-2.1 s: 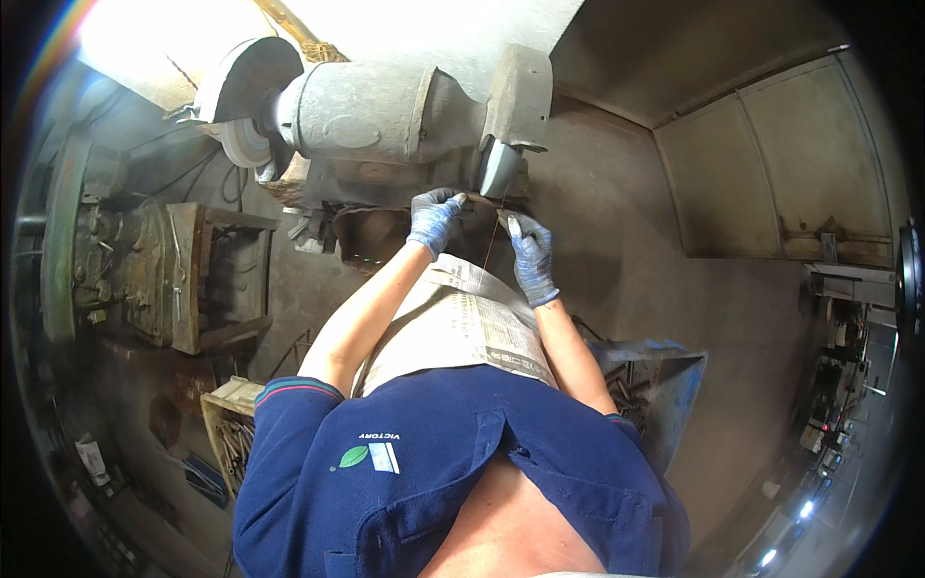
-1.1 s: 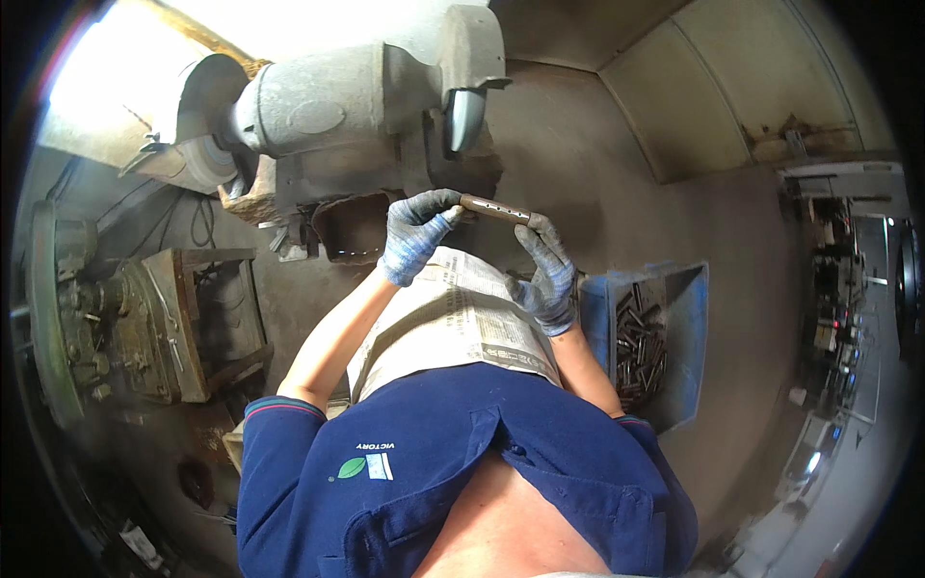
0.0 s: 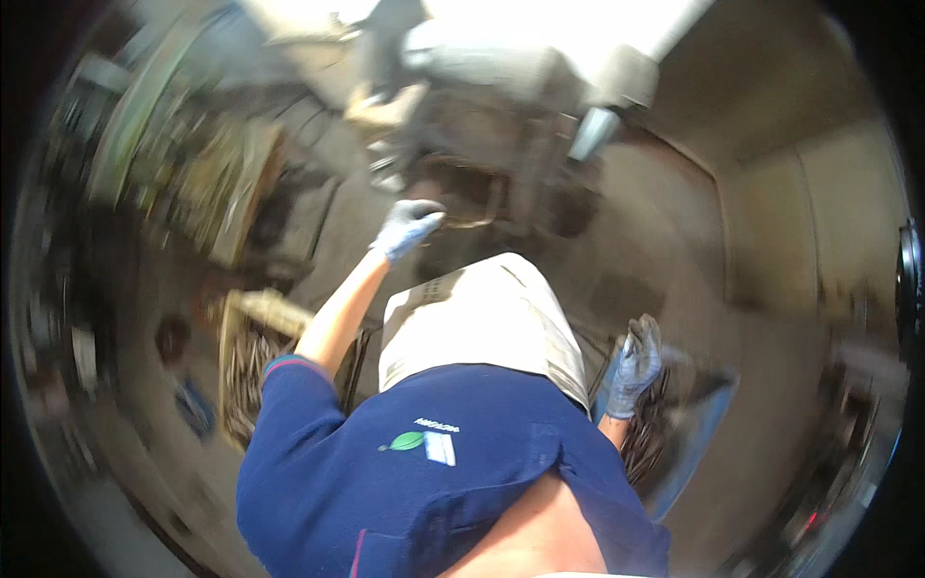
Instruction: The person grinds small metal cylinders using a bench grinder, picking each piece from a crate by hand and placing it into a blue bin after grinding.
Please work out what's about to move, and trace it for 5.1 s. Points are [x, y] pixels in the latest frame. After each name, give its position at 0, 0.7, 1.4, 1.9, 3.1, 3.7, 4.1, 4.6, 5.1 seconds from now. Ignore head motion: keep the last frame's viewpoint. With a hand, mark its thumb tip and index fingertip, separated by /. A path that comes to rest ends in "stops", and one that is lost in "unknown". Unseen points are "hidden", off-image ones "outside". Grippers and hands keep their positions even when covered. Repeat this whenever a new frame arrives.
small perforated metal cylinder: hidden hidden hidden [397, 249] [608, 211] [621, 197] [594, 183] [613, 198] [590, 183]
left hand: [439, 217]/[442, 214] [277, 391]/[271, 382] [293, 378]/[288, 378] [372, 263]/[376, 251] [582, 198]/[582, 199] [600, 187]/[602, 188] [573, 173]/[576, 177] [594, 185]/[596, 187] [567, 174]/[570, 173]
right hand: [632, 335]/[642, 320] [576, 292]/[572, 275] [596, 301]/[593, 286] [508, 303]/[498, 257] [620, 251]/[624, 231] [633, 228]/[635, 215] [605, 214]/[610, 202] [629, 225]/[627, 215] [607, 218]/[609, 199]

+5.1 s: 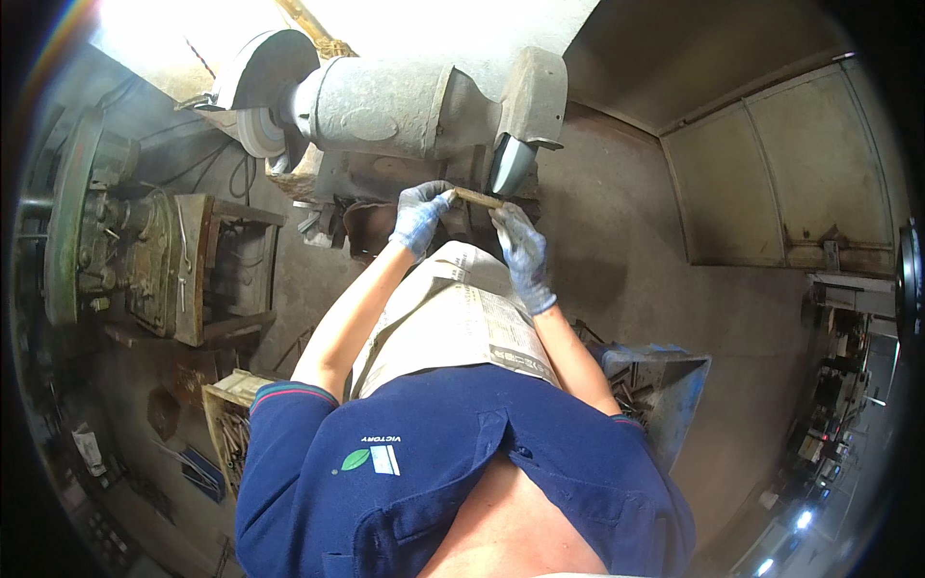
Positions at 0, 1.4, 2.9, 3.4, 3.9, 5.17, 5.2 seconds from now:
small perforated metal cylinder: [478, 198] [511, 203] [476, 194] [497, 251] [538, 291] hidden hidden
left hand: [456, 194]/[459, 192] [488, 201]/[489, 199] [453, 193]/[456, 192] [462, 253]/[467, 238] [498, 284]/[505, 269] [282, 432]/[277, 421] [283, 430]/[279, 421]
right hand: [500, 228]/[499, 210] [535, 230]/[531, 218] [498, 218]/[494, 206] [501, 312]/[519, 273] [530, 359]/[559, 318] [519, 280]/[517, 270] [517, 280]/[514, 271]

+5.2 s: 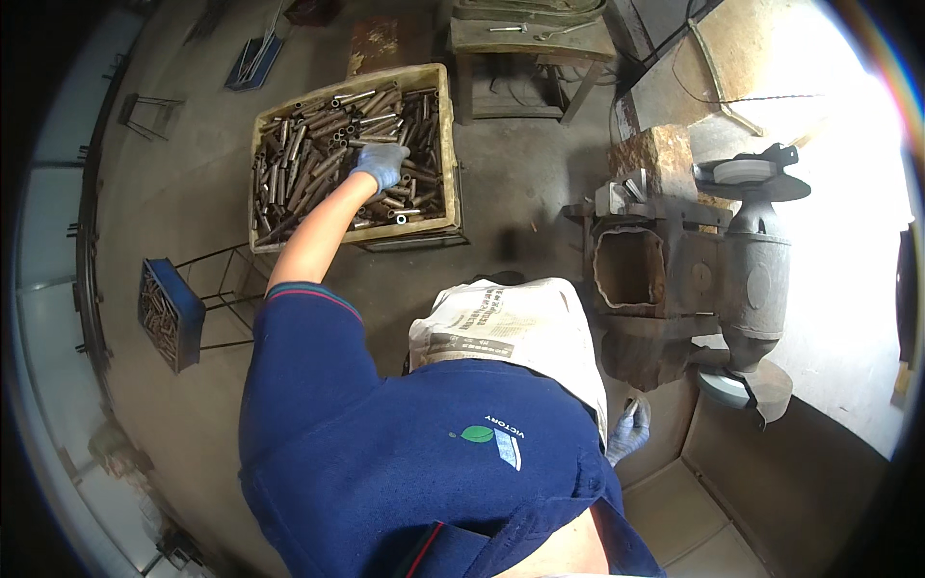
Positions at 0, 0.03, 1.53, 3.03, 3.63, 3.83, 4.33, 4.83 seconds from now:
small perforated metal cylinder: hidden hidden [674, 363] [681, 382] [680, 366] [678, 381] [686, 352] [692, 375]
left hand: [392, 167]/[401, 159] [393, 167]/[401, 161] [671, 350]/[676, 344] [683, 366]/[683, 367] [682, 352]/[682, 353] [684, 363]/[682, 365] [689, 338]/[686, 341] [686, 348]/[688, 348]
right hand: [632, 405]/[634, 399] [631, 403]/[634, 397] [654, 388]/[670, 383] [667, 406]/[672, 400] [668, 391]/[670, 384] [666, 402]/[667, 395] [674, 380]/[676, 370] [668, 400]/[686, 398]

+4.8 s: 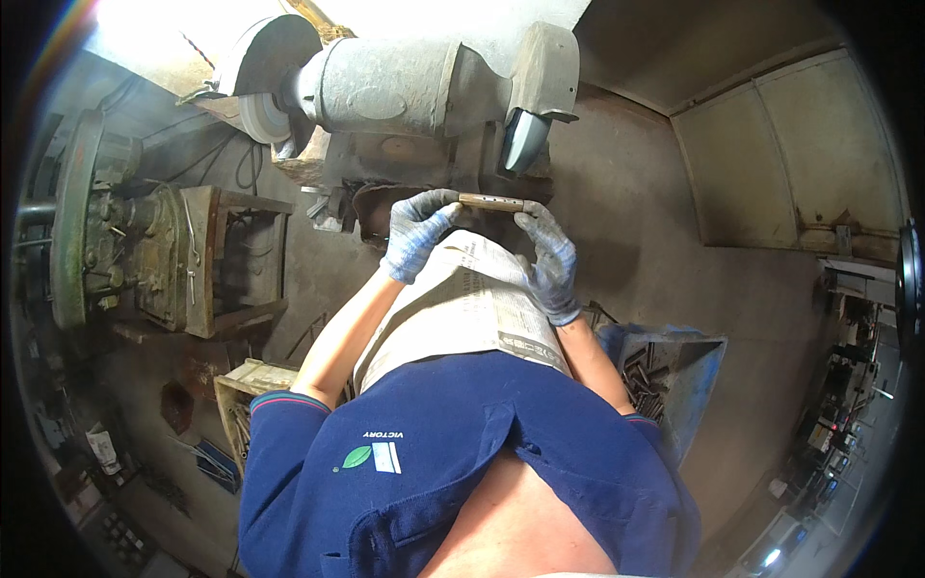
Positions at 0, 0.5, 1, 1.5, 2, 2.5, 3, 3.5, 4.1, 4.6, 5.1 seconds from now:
small perforated metal cylinder: [491, 202] [502, 219] [511, 195] [524, 181] [498, 175] [495, 174] [513, 210] [601, 320] hidden hidden hidden
left hand: [455, 209]/[460, 200] [466, 199]/[472, 210] [481, 194]/[482, 187] [502, 178]/[504, 176] [476, 174]/[480, 173] [476, 171]/[480, 171] [477, 210]/[481, 199] [495, 264]/[495, 254] [383, 237]/[384, 229] [272, 300]/[269, 293] [288, 419]/[281, 413]
right hand: [509, 251]/[519, 217] [513, 290]/[528, 242] [534, 244]/[538, 210] [547, 207]/[546, 195] [522, 200]/[520, 191] [519, 198]/[517, 188] [517, 268]/[537, 229] [583, 354]/[607, 342] [553, 333]/[568, 323] [519, 305]/[512, 293] [448, 297]/[441, 290]

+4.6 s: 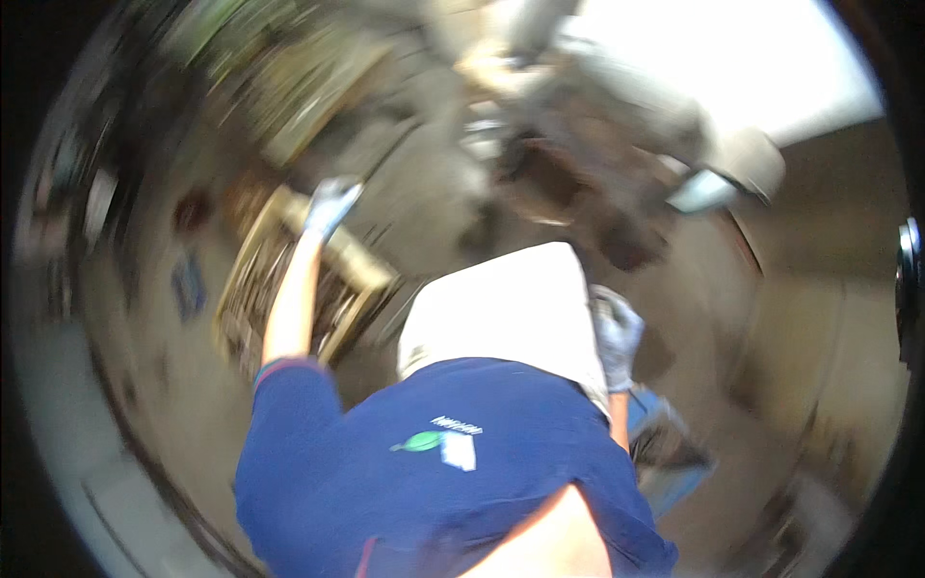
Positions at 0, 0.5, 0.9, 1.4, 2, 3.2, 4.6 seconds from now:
small perforated metal cylinder: hidden hidden hidden [292, 281] [571, 225] [643, 205] [623, 194]
left hand: [359, 188]/[357, 182] [295, 314]/[290, 305] [315, 307]/[314, 301] [284, 294]/[282, 286] [547, 217]/[551, 213] [622, 191]/[626, 192] [609, 181]/[611, 184]
right hand: [600, 306]/[597, 292] [551, 262]/[541, 257] [557, 269]/[547, 263] [567, 276]/[558, 268] [570, 256]/[580, 235] [648, 237]/[652, 224] [638, 221]/[632, 215]

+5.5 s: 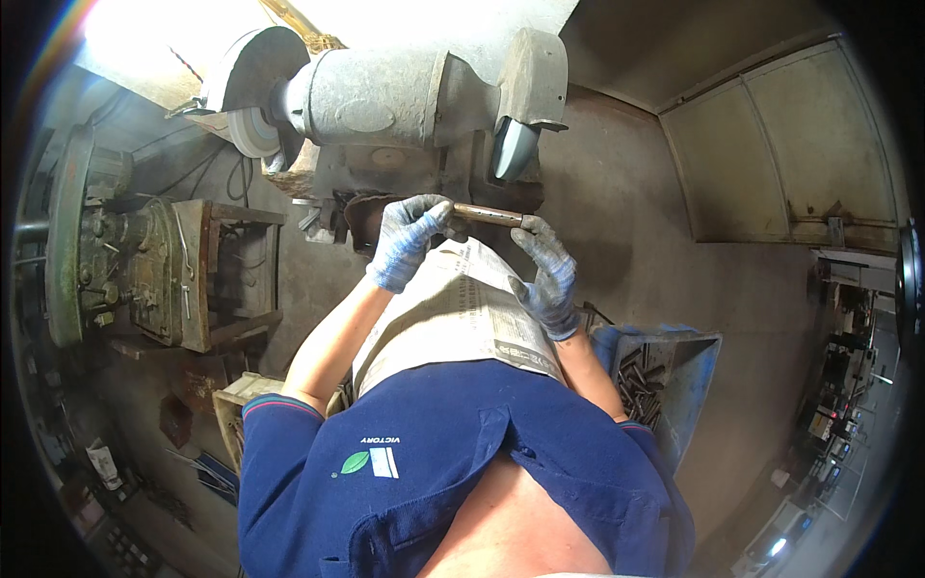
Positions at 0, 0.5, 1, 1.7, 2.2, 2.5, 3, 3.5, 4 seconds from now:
small perforated metal cylinder: [488, 214] [496, 199] [505, 186] [486, 204] [505, 203] [506, 193] [494, 183] [513, 187] [480, 178]
left hand: [448, 208]/[456, 211] [468, 199]/[472, 197] [484, 179]/[488, 182] [450, 197]/[457, 198] [475, 200]/[476, 198] [478, 193]/[481, 193] [476, 178]/[479, 181] [489, 179]/[494, 183] [457, 173]/[460, 175]
right hand: [506, 273]/[515, 232] [530, 225]/[520, 213] [540, 201]/[528, 198] [510, 251]/[512, 222] [525, 246]/[527, 222] [535, 224]/[529, 208] [520, 205]/[516, 197] [537, 206]/[532, 199] [509, 201]/[502, 190]

